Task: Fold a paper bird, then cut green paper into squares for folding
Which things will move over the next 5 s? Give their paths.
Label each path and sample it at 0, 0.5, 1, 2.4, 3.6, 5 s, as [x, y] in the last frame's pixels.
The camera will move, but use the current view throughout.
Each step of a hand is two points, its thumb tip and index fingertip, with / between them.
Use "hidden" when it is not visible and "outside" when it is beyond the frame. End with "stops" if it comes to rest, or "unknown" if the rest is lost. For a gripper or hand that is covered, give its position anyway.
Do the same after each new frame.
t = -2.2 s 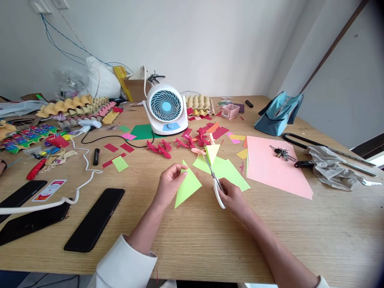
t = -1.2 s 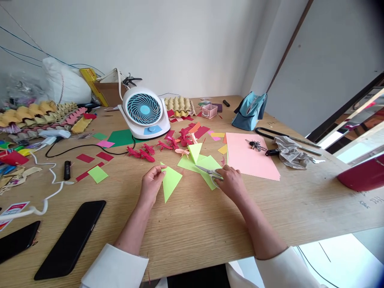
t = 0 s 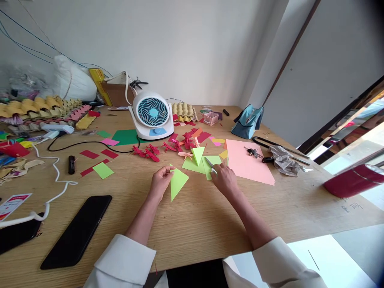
folded green paper triangle: [178, 182] [166, 180] [167, 178] [144, 175] [130, 177] [120, 197]
folded green paper triangle: [198, 154] [198, 154] [198, 154] [218, 154] [211, 159] [207, 163]
left hand: [176, 172]/[176, 169] [162, 178]/[165, 171] [165, 178]/[169, 169] [182, 156]/[183, 154] [131, 183]/[126, 178] [144, 205]/[139, 201]

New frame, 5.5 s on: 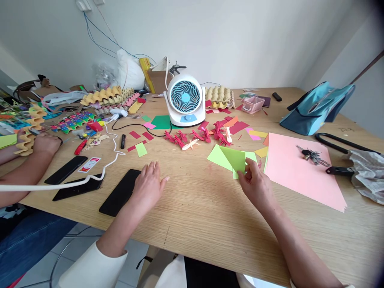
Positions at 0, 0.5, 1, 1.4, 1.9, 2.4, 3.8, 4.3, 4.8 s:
folded green paper triangle: [235, 159] [235, 160] [232, 160] [231, 158] [230, 159] [216, 168] [218, 165] [208, 177] [208, 177]
pale peach paper bird: [190, 145] [190, 145] [190, 145] [190, 145] [190, 145] [190, 145] [191, 145] [193, 145] [209, 153]
left hand: [168, 179]/[161, 166] [174, 185]/[160, 172] [184, 161]/[182, 156] [184, 155]/[183, 151] [186, 158]/[187, 154] [189, 156]/[190, 154] [193, 148]/[187, 147] [190, 150]/[190, 149] [205, 154]/[205, 155]
right hand: [241, 173]/[242, 161] [240, 173]/[241, 161] [235, 175]/[235, 165] [236, 175]/[235, 165] [235, 175]/[234, 166] [223, 181]/[224, 181] [227, 179]/[225, 172] [228, 176]/[227, 168] [218, 161]/[217, 150]

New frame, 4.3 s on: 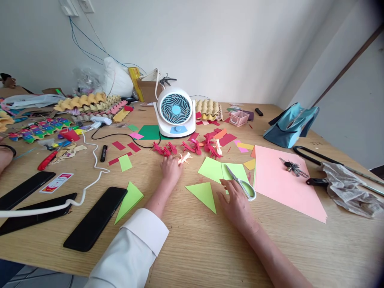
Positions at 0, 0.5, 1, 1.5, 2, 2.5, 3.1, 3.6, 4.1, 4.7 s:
folded green paper triangle: [203, 194] [203, 194] [203, 194] [203, 194] [203, 194] [203, 194] [196, 202] [193, 209] [191, 210] [196, 197]
pale peach paper bird: [184, 158] [201, 168] [206, 173] [197, 166] [182, 160] [183, 158] stops
left hand: [181, 163]/[180, 162] [196, 169]/[197, 169] [203, 173]/[203, 176] [197, 167]/[193, 168] [182, 165]/[180, 163] [180, 164]/[180, 163] [187, 170]/[187, 170] [198, 188]/[201, 186] [194, 206]/[195, 195] [197, 185]/[195, 176]
right hand: [221, 192]/[219, 183] [210, 176]/[209, 165] [212, 175]/[209, 173] [214, 174]/[214, 164] [210, 180]/[207, 175] [206, 183]/[204, 179] [199, 203]/[200, 188] [202, 197]/[202, 190] [200, 203]/[198, 193] [205, 190]/[206, 184]

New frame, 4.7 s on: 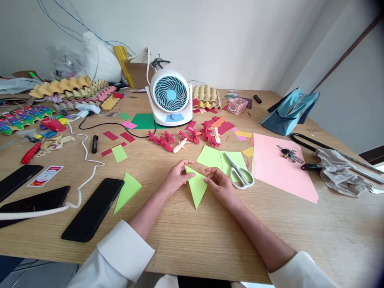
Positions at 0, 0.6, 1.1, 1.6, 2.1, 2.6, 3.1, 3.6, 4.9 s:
folded green paper triangle: [197, 185] [197, 176] [199, 173] [199, 171] [200, 175] [205, 176] [204, 178] [204, 179] [203, 184]
left hand: [196, 173]/[194, 164] [194, 167]/[188, 159] [191, 164]/[187, 162] [193, 166]/[190, 164] [195, 171]/[191, 168] [196, 172]/[192, 172] [195, 176]/[197, 173] [204, 185]/[202, 183] [203, 181]/[199, 183]
right hand: [204, 178]/[205, 172] [204, 179]/[207, 176] [201, 182]/[203, 185] [209, 178]/[202, 176] [209, 184]/[203, 177] [217, 178]/[220, 169] [216, 177]/[216, 176] [214, 181]/[211, 179] [212, 183]/[212, 183]

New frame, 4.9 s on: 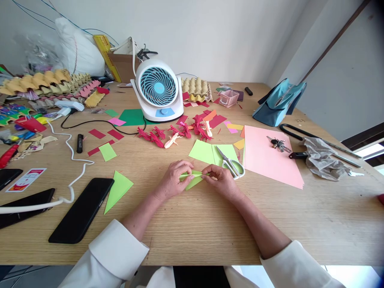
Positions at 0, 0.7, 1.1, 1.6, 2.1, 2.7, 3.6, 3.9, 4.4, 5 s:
left hand: [194, 175]/[191, 177] [192, 177]/[191, 180] [192, 180]/[193, 182] [193, 181]/[195, 184] [190, 178]/[191, 181] [191, 176]/[191, 180] [189, 173]/[190, 178] [189, 177]/[189, 181] [191, 180]/[191, 184] [191, 180]/[190, 184]
right hand: [203, 176]/[204, 177] [206, 173]/[208, 178] [209, 181]/[210, 186] [212, 182]/[213, 187] [210, 180]/[209, 184] [205, 179]/[206, 180] [205, 172]/[206, 173] [208, 175]/[209, 178] [209, 182]/[210, 187] [212, 183]/[208, 185]

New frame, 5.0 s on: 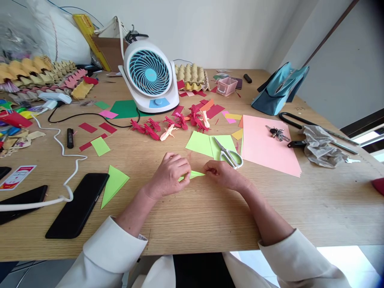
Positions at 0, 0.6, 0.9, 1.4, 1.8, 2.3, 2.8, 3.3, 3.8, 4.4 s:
folded green paper triangle: [194, 174] [191, 172] [191, 172] [191, 170] [191, 167] [191, 166] [191, 166] [193, 168] stops
left hand: [187, 172]/[187, 176] [186, 167]/[186, 172] [186, 167]/[186, 172] [185, 166]/[186, 170] [184, 165]/[184, 168] [183, 163]/[182, 165] [184, 162]/[184, 160] [186, 164]/[189, 160] [189, 166]/[188, 168] [188, 165]/[186, 169]
right hand: [210, 174]/[205, 176] [199, 169]/[201, 168] [200, 166]/[202, 167] [200, 165]/[203, 166] [202, 163]/[205, 165] [205, 159]/[207, 163] [205, 159]/[208, 162] [203, 162]/[207, 163] [202, 164]/[207, 166] [203, 161]/[206, 167]

